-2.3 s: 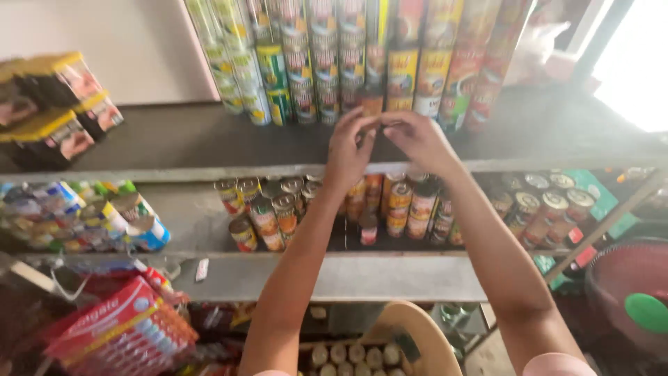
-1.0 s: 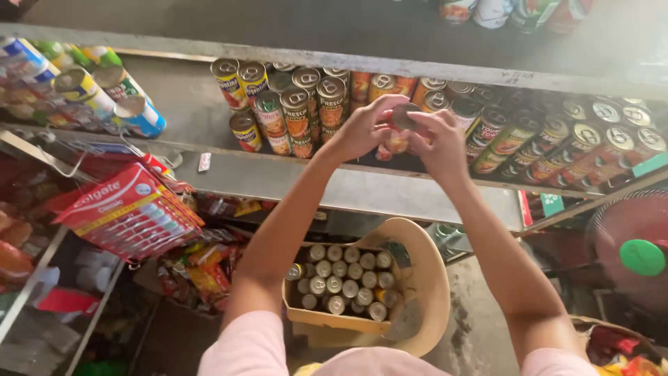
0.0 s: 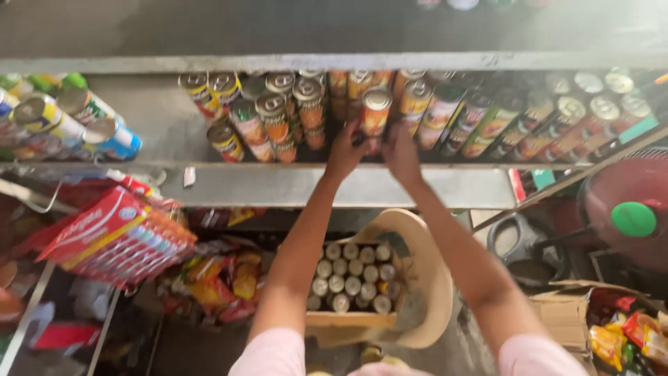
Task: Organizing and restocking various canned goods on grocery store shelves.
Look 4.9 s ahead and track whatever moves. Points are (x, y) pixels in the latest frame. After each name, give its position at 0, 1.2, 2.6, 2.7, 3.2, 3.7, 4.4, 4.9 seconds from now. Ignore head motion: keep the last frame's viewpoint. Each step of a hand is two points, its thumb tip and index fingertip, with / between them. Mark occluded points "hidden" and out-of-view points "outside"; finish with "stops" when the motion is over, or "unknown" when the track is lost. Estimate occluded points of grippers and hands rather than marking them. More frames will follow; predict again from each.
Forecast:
small pink-labelled can: (373, 144) (388, 120) (391, 127) stops
orange-red Lucky 7 can: (376, 111) (396, 86) stops
yellow Highlands can: hidden hidden outside outside (459, 53) (384, 119) (396, 131) (396, 131)
left hand: (373, 140)/(362, 117) (385, 132)/(379, 103) outside outside (449, 84)/(427, 38) (379, 134)/(370, 114) outside outside
right hand: (382, 141)/(392, 134) (390, 133)/(394, 121) outside outside (458, 86)/(476, 38) (389, 129)/(396, 106) outside outside

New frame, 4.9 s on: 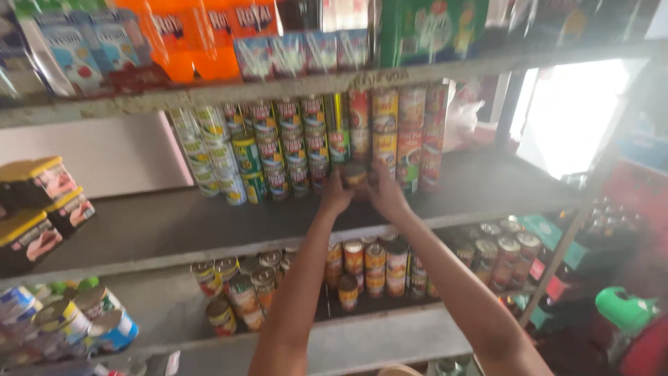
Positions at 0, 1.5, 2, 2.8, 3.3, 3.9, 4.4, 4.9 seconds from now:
yellow Highlands can: (349, 292) (345, 292) (330, 291) (316, 284) stops
yellow Highlands can: (355, 178) (344, 268) (319, 269) (312, 262) stops
yellow Highlands can: (385, 110) (385, 110) (385, 110) (385, 110) (385, 110) (385, 110) (385, 107) (387, 150)
left hand: (359, 186)/(346, 166) (338, 290)/(331, 279) (321, 313)/(319, 297) (320, 307)/(308, 287) (322, 310)/(309, 291) (396, 232)/(391, 211) (373, 113)/(364, 100) (387, 167)/(370, 146)
right hand: (366, 182)/(372, 164) (353, 297)/(355, 283) (339, 293)/(342, 289) (322, 295)/(324, 285) (324, 301)/(321, 291) (400, 221)/(394, 209) (401, 126)/(398, 111) (388, 163)/(394, 152)

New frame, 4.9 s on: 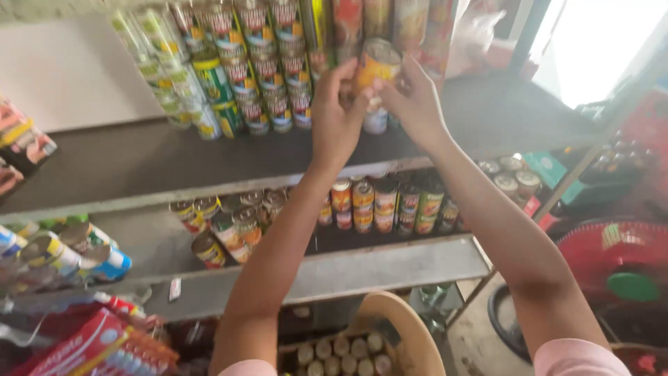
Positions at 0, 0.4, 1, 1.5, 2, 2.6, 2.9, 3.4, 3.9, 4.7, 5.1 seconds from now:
yellow Highlands can: (377, 68) (337, 219) hidden hidden hidden hidden (309, 248) (312, 241) (309, 236) (302, 226) (302, 226)
yellow Highlands can: hidden hidden hidden hidden (364, 69) (332, 209) (309, 221) (306, 215) (308, 212) (299, 205) (299, 205)
left hand: (375, 90)/(356, 62) (334, 236)/(327, 213) (328, 232)/(322, 214) (377, 118)/(372, 102) (368, 77)/(355, 62) (332, 223)/(316, 194) (316, 233)/(299, 210) (311, 231)/(298, 212) (308, 243)/(297, 229) (318, 239)/(311, 231) (369, 158)/(368, 154)
right hand: (378, 86)/(386, 72) (348, 230)/(348, 205) (339, 227)/(332, 211) (384, 114)/(379, 99) (381, 84)/(383, 63) (341, 222)/(344, 192) (318, 231)/(319, 208) (319, 233)/(321, 212) (319, 240)/(320, 232) (325, 241)/(323, 228) (380, 165)/(376, 151)

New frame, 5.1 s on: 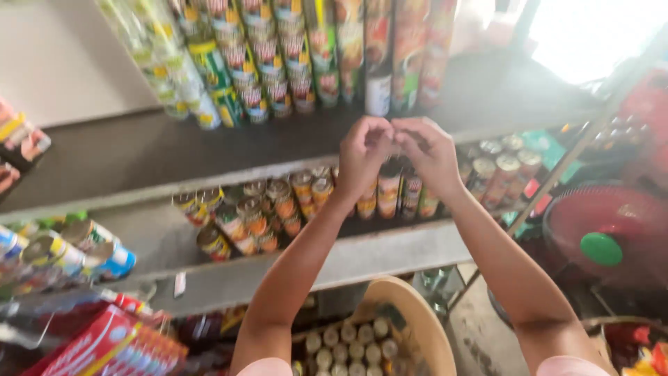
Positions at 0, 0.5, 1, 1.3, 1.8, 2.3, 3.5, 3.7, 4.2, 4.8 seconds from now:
white Century tuna can with green lid: (412, 10) outside (406, 28) (404, 93) (367, 176) (345, 209) stops
red Uni-Pak can: (408, 47) (408, 47) hidden hidden hidden hidden (418, 82) (390, 137) (342, 190) (342, 186)
left hand: (390, 132)/(388, 128) outside (405, 63)/(383, 29) (403, 120)/(385, 93) (368, 195)/(350, 171) (343, 219)/(333, 207) (417, 106)/(405, 64) (382, 152)/(367, 123) (339, 199)/(328, 185) (336, 210)/(332, 206)
right hand: (401, 137)/(397, 124) (435, 6)/outside (417, 54)/(427, 24) (410, 116)/(422, 89) (375, 192)/(384, 171) (351, 223)/(354, 206) (433, 106)/(438, 83) (400, 157)/(407, 137) (349, 201)/(355, 188) (348, 213)/(354, 204)

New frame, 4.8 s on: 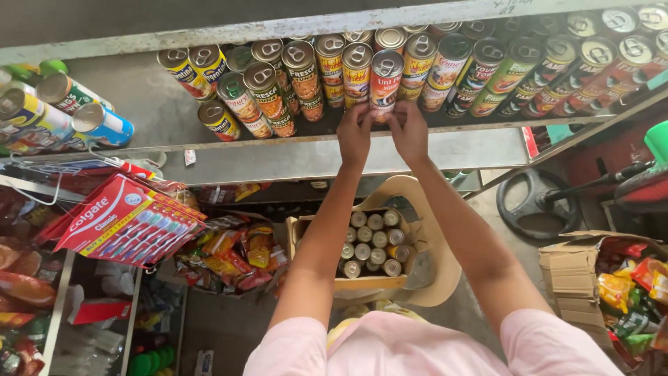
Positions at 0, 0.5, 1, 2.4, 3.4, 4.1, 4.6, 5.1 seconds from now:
white Century tuna can with green lid: (381, 114) (380, 108) hidden (388, 97) stops
red Uni-Pak can: (385, 78) (383, 75) (395, 58) stops
white-labelled can: hidden hidden hidden outside (334, 103) stops
green 555 can: outside outside outside outside outside outside outside (335, 62)
left hand: (374, 111)/(370, 105) (373, 109)/(369, 102) (421, 76)/(429, 64) outside (408, 73)/(415, 47) outside outside (330, 76)/(318, 57)
right hand: (387, 116)/(396, 106) (381, 99)/(400, 76) (482, 52)/(481, 40) (457, 19)/outside (424, 75)/(418, 46) outside outside (336, 71)/(345, 46)

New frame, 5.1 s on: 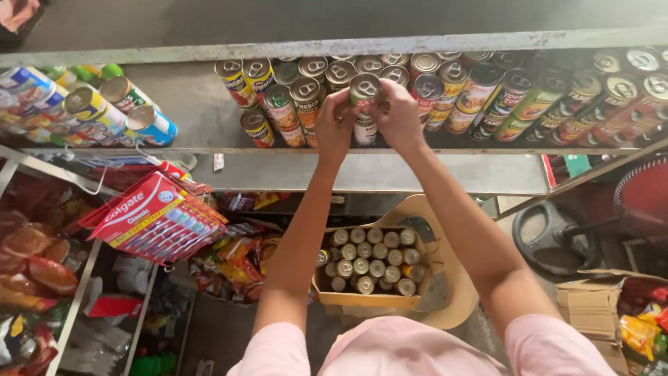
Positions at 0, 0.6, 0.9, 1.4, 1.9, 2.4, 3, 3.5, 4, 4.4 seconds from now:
white Century tuna can with green lid: (409, 129) (409, 129) (409, 129) (413, 121) (421, 117) hidden hidden (471, 125) hidden hidden
red Uni-Pak can: (425, 94) (425, 94) (425, 94) (417, 93) (426, 88) (457, 87) stops
left hand: (360, 108)/(351, 91) (354, 116)/(347, 109) (356, 126)/(347, 123) (421, 134)/(419, 124) (433, 139)/(437, 125) (638, 37)/(650, 12) outside outside outside outside
right hand: (366, 105)/(377, 83) (365, 105)/(369, 108) (398, 119)/(410, 110) (425, 117)/(439, 96) (438, 128)/(442, 113) outside outside outside outside outside

